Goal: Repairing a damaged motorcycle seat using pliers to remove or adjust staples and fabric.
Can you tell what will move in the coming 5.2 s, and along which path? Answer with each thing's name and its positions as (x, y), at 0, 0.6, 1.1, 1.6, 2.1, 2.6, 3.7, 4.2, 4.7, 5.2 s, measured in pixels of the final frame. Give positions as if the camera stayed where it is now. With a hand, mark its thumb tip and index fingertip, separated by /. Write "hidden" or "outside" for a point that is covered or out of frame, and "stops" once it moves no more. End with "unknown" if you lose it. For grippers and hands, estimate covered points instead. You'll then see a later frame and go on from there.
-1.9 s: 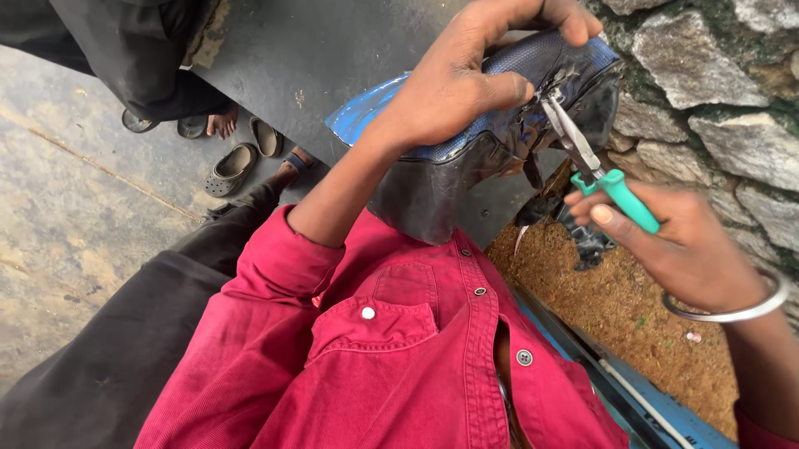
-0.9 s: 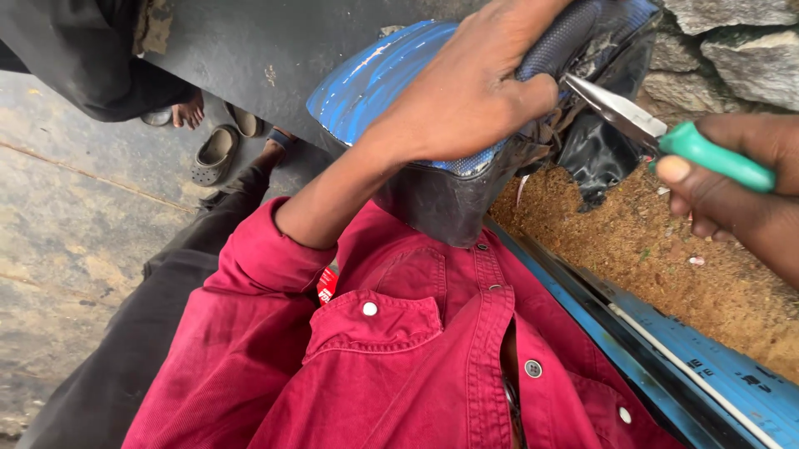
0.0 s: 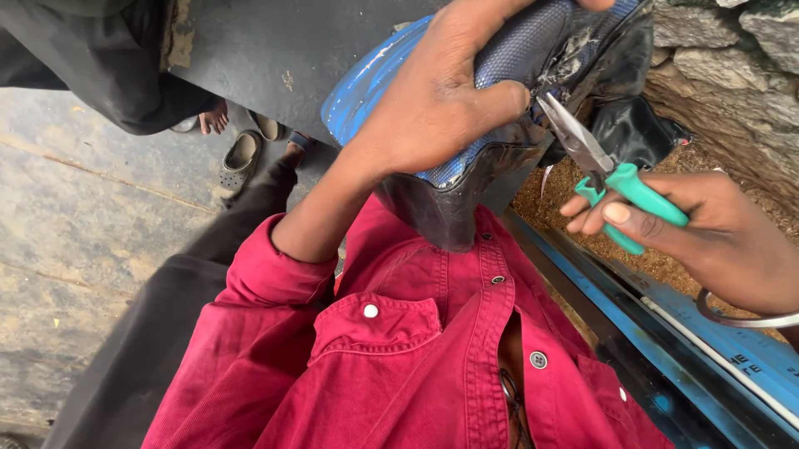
blue and black motorcycle seat: (484, 106) (477, 108) (484, 104) (492, 83) (499, 82) (489, 115) hidden hidden (528, 71) (449, 88)
green-handled needle-nose pliers: (608, 175) (614, 161) (604, 142) (565, 162) (638, 167) (642, 167) hidden hidden (699, 6) (534, 64)
left hand: (508, 96)/(550, 1) (509, 98)/(542, 1) (510, 95)/outside (520, 72)/outside (510, 75)/outside (542, 110)/(598, 23) unknown
right hand: (614, 211)/(585, 215) (612, 204)/(597, 200) (596, 159)/(621, 145) (569, 183)/(556, 222) (619, 203)/(595, 189) (640, 209)/(649, 193) unknown

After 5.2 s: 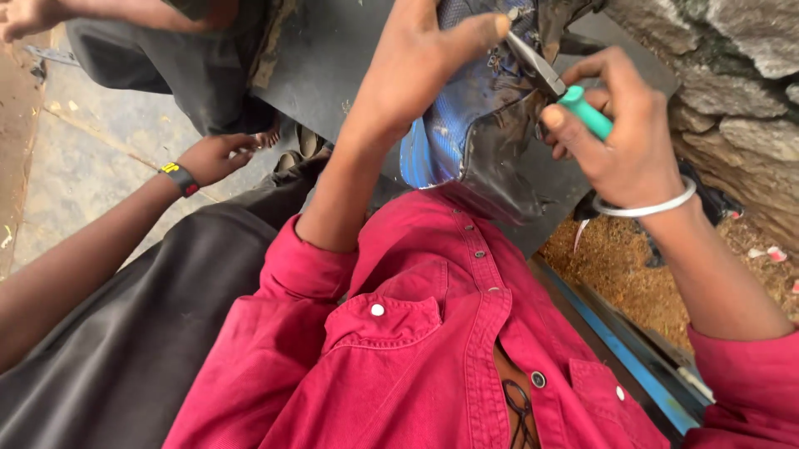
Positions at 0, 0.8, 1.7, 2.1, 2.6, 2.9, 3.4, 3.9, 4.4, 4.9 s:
blue and black motorcycle seat: (487, 106) (521, 113) (522, 130) (514, 132) (501, 133) (474, 115) (514, 137) (514, 133) stops
green-handled needle-nose pliers: (562, 90) (567, 135) (609, 171) (625, 175) (578, 188) (793, 208) (619, 155) (603, 142) (641, 147) (654, 176)
left hand: (495, 31)/outside (529, 48)/outside (532, 78)/(542, 14) (546, 93)/(559, 25) (535, 98)/(548, 27) (456, 52)/(448, 8) (515, 86)/(504, 17) (517, 83)/(510, 21) (537, 93)/(529, 40) (560, 107)/(546, 39)
right hand: (546, 109)/(569, 93) (551, 157)/(577, 165) (628, 216)/(591, 189) (619, 215)/(609, 188) (583, 213)/(579, 236) outside/(792, 230) (612, 198)/(606, 165) (618, 184)/(629, 152) (697, 198)/(707, 178) (698, 229)/(714, 205)

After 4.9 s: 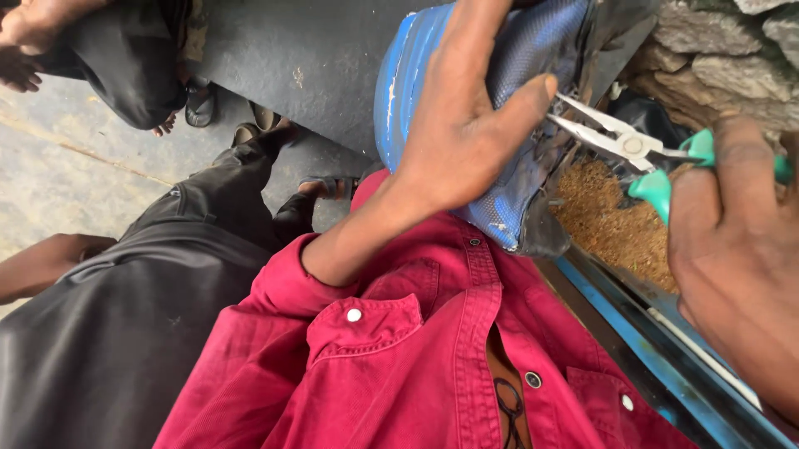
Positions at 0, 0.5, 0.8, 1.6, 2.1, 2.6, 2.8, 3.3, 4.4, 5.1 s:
blue and black motorcycle seat: (499, 118) (481, 99) (480, 93) (469, 104) (479, 96) (479, 94) (471, 88) (493, 94) (477, 83) (488, 92)
green-handled needle-nose pliers: (649, 152) (630, 169) (584, 153) (559, 131) (573, 123) (557, 130) (654, 98) (585, 136) (600, 133) (579, 160)
left hand: (545, 81)/outside (503, 49)/outside (484, 44)/outside (472, 58)/outside (482, 53)/outside (475, 49)/outside (463, 37)/outside (502, 52)/outside (469, 44)/outside (507, 64)/outside
right hand: (696, 211)/(715, 185) (645, 217)/(628, 229) (621, 212)/(573, 193) (590, 166)/(561, 156) (606, 147)/(579, 142) (549, 160)/(555, 151) (623, 151)/(609, 146) (615, 166)/(575, 148) (609, 187)/(576, 153) (618, 217)/(616, 220)

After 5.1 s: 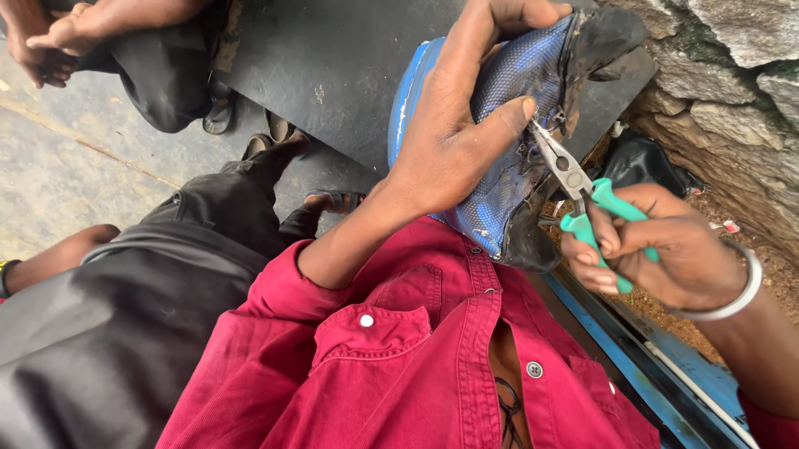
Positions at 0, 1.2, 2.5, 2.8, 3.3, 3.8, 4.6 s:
blue and black motorcycle seat: (506, 131) (495, 139) (500, 113) (499, 110) (381, 116) (417, 115) (500, 179)
green-handled needle-nose pliers: (582, 197) (602, 161) (582, 160) (626, 129) (577, 129) (525, 147) (525, 147)
left hand: (524, 109)/(534, 38) (513, 109)/(508, 40) (509, 87)/outside (485, 74)/outside (323, 41)/(328, 36) (331, 23)/(292, 33) (445, 127)/(454, 88)
right hand: (616, 251)/(614, 253) (621, 214)/(616, 183) (590, 172)/(572, 183) (609, 161)/(603, 168) (571, 150)/(566, 137) (545, 199)/(518, 142) (497, 160)/(486, 148)

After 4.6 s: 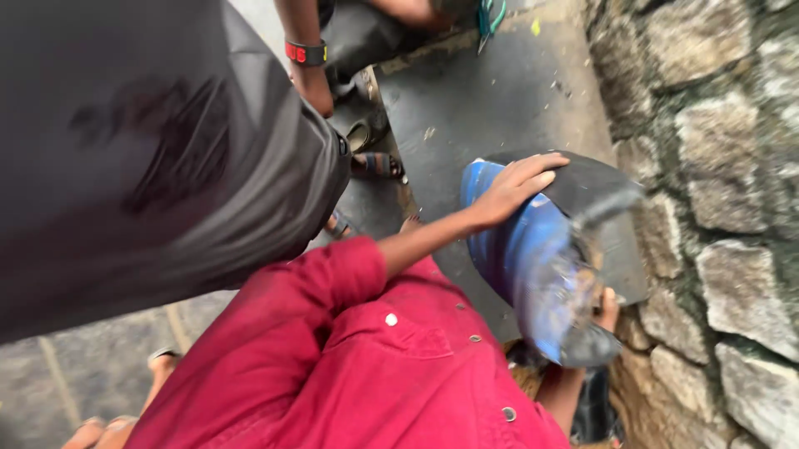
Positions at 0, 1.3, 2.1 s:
blue and black motorcycle seat: (547, 249) (543, 194) (502, 148)
left hand: (552, 179)/(570, 165) (414, 144)/(433, 123) (516, 94)/(526, 69)
right hand: (547, 240)/(537, 233) (616, 259)/(598, 236) (562, 250)/(536, 241)

